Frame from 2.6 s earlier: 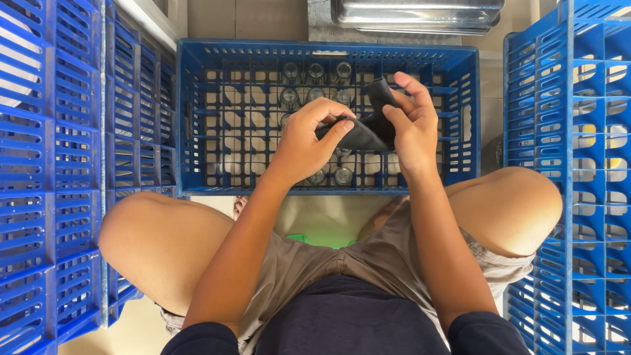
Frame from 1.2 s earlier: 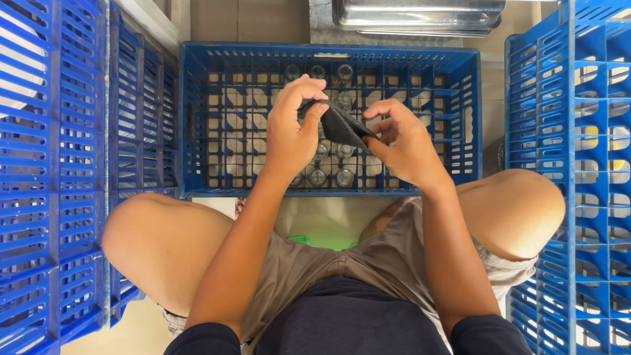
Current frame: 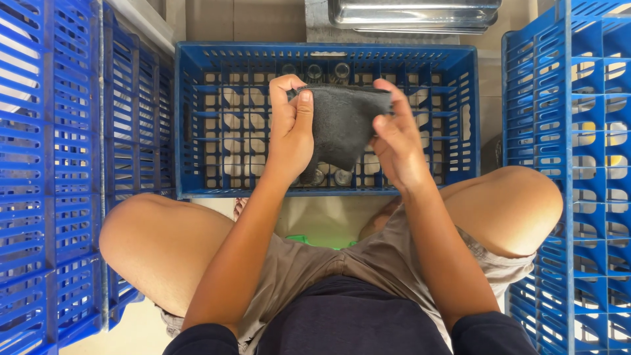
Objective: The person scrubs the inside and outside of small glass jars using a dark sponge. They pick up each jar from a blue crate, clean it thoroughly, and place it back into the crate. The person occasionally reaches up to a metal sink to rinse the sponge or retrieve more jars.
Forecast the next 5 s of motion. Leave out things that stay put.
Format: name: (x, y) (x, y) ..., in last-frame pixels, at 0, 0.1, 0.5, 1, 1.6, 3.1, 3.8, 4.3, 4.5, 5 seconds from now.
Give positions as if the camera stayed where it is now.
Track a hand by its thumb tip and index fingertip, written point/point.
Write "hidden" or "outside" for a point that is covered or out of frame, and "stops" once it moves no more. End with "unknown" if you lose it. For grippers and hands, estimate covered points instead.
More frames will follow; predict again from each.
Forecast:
dark grey scouring pad: (342, 120) (328, 123) (335, 125) (345, 116) (359, 119) (369, 78) outside outside outside outside
left hand: (301, 97)/(306, 92) (290, 93)/(295, 87) (305, 91)/(279, 74) (311, 95)/(314, 81) (329, 115)/(324, 109) (349, 81)/(344, 76) outside outside outside outside
right hand: (376, 119)/(376, 88) (350, 139)/(359, 96) (364, 123)/(378, 84) (378, 116)/(383, 90) (402, 108)/(400, 102) (374, 91)/(370, 63) outside outside outside outside

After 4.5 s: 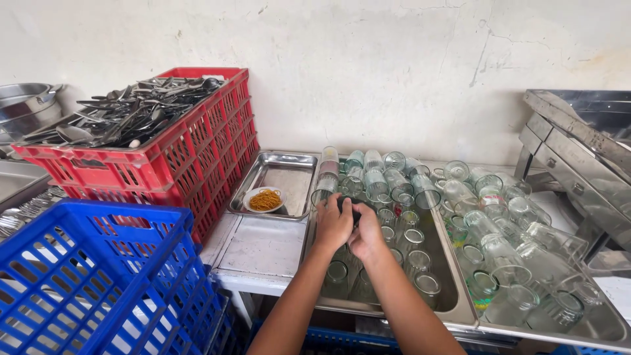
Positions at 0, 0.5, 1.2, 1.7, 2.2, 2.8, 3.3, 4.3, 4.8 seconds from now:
dark grey scouring pad: (349, 207) (350, 223) (357, 243) (391, 310) outside outside outside outside outside
small clear glass jar: (324, 190) (324, 190) (355, 212) (378, 292) outside outside outside outside outside
left hand: (348, 199)/(340, 196) (349, 191)/(339, 189) (346, 217)/(346, 210) (360, 311)/(355, 302) outside outside outside outside outside
right hand: (350, 205)/(347, 211) (353, 204)/(347, 210) (362, 212)/(353, 219) (377, 289)/(380, 279) outside outside outside outside outside

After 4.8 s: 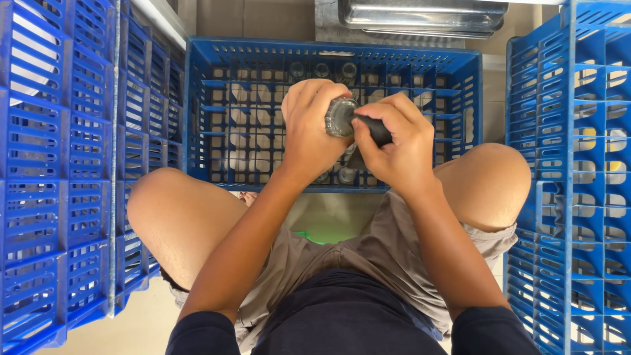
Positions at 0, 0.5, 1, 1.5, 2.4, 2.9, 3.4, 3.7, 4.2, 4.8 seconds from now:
dark grey scouring pad: (374, 130) (368, 132) (368, 142) (368, 149) (371, 142) (374, 134) (372, 135) (387, 124) (366, 111) (341, 126)
small clear glass jar: (339, 117) (343, 124) (345, 125) (340, 125) (332, 123) (337, 126) (323, 110) (324, 107) (323, 103) (339, 118)
left hand: (355, 120)/(350, 96) (358, 126)/(357, 105) (359, 128)/(358, 111) (356, 129)/(353, 108) (350, 128)/(343, 104) (357, 126)/(352, 105) (351, 121)/(333, 87) (290, 77)/(321, 91) (298, 79)/(319, 88) (333, 94)/(357, 102)
right hand: (362, 116)/(359, 115) (356, 119)/(355, 116) (350, 128)/(346, 126) (349, 135)/(350, 134) (359, 127)/(349, 127) (363, 118)/(353, 114) (376, 110)/(373, 104) (419, 97)/(421, 106) (363, 119)/(372, 96) (333, 160)/(325, 136)

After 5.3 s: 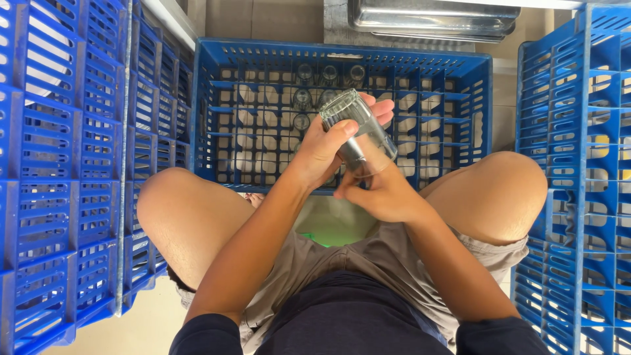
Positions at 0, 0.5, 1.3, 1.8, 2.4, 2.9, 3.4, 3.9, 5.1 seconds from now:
dark grey scouring pad: (357, 133) (375, 117) (374, 120) (373, 135) (362, 144) (372, 145) (384, 104) (369, 125) (380, 155)
small clear glass jar: (358, 131) (375, 112) (371, 118) (372, 125) (359, 136) (345, 121) (351, 130) (349, 137) (355, 134)
left hand: (358, 123)/(375, 99) (367, 122)/(366, 91) (358, 107)/(361, 100) (353, 122)/(393, 90) (374, 148)/(387, 110) (359, 128)/(354, 88) (367, 138)/(357, 105) (365, 130)/(356, 112) (359, 132)/(358, 108)
right hand: (345, 190)/(344, 115) (364, 149)/(356, 128) (368, 149)/(351, 135) (352, 181)/(380, 108) (370, 197)/(364, 116) (389, 145)/(369, 132) (370, 148)/(388, 114) (373, 131)/(384, 103) (368, 146)/(365, 145)

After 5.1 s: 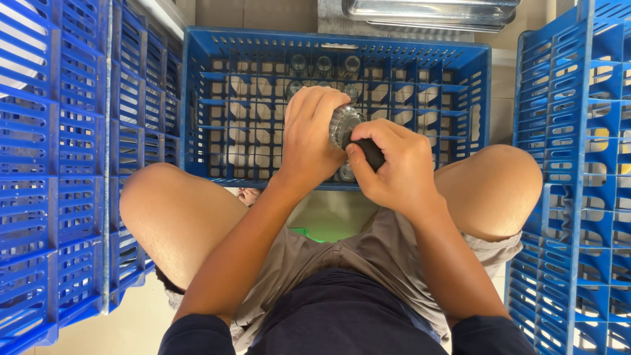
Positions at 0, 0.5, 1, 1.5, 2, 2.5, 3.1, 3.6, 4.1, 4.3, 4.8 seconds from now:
dark grey scouring pad: (368, 151) (374, 145) (377, 142) (366, 146) (378, 130) (365, 109) (337, 122) (336, 107) (360, 111) (366, 106) (372, 122)
small clear glass jar: (344, 128) (347, 128) (352, 133) (351, 132) (328, 107) (324, 108) (321, 107) (320, 115) (338, 126) (339, 121) (351, 106)
left hand: (349, 126)/(346, 101) (355, 127)/(351, 104) (364, 133)/(358, 112) (365, 136)/(360, 112) (344, 93)/(339, 88) (318, 75)/(338, 97) (328, 81)/(337, 100) (322, 80)/(336, 99) (334, 103)/(343, 126) (340, 96)/(339, 108) (341, 94)/(352, 74)
right hand: (355, 141)/(352, 140) (363, 138)/(364, 139) (369, 129)/(370, 135) (350, 138)/(352, 140) (393, 112)/(390, 90) (373, 120)/(374, 76) (355, 119)/(358, 105) (356, 122)/(342, 103) (362, 115)/(368, 103) (370, 111)/(376, 114) (380, 108)/(377, 129)

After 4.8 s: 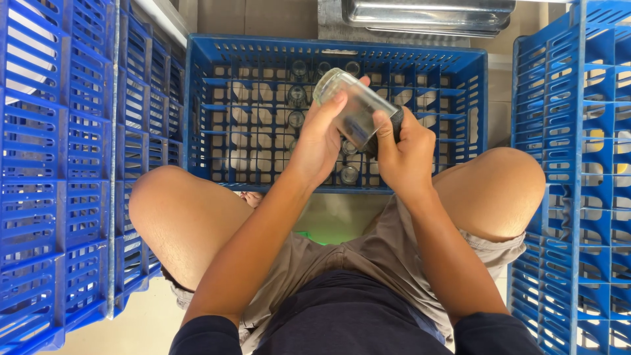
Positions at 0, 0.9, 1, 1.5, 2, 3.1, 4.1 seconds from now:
dark grey scouring pad: (375, 123) (369, 136) (366, 135) (362, 116) (351, 126) (364, 127) (379, 118)
small clear glass jar: (355, 108) (370, 103) (365, 103) (325, 97) (354, 124) (360, 119) (350, 126)
left hand: (346, 97)/(355, 77) (356, 113)/(364, 74) (361, 111)/(365, 72) (337, 90)/(328, 81) (375, 130)/(372, 108) (363, 117)/(373, 91) (369, 128)/(362, 104)
right hand: (383, 110)/(380, 130) (365, 127)/(367, 137) (371, 123)/(369, 137) (364, 120)/(368, 115) (345, 165)/(335, 123) (365, 170)/(351, 130) (382, 120)/(379, 121)

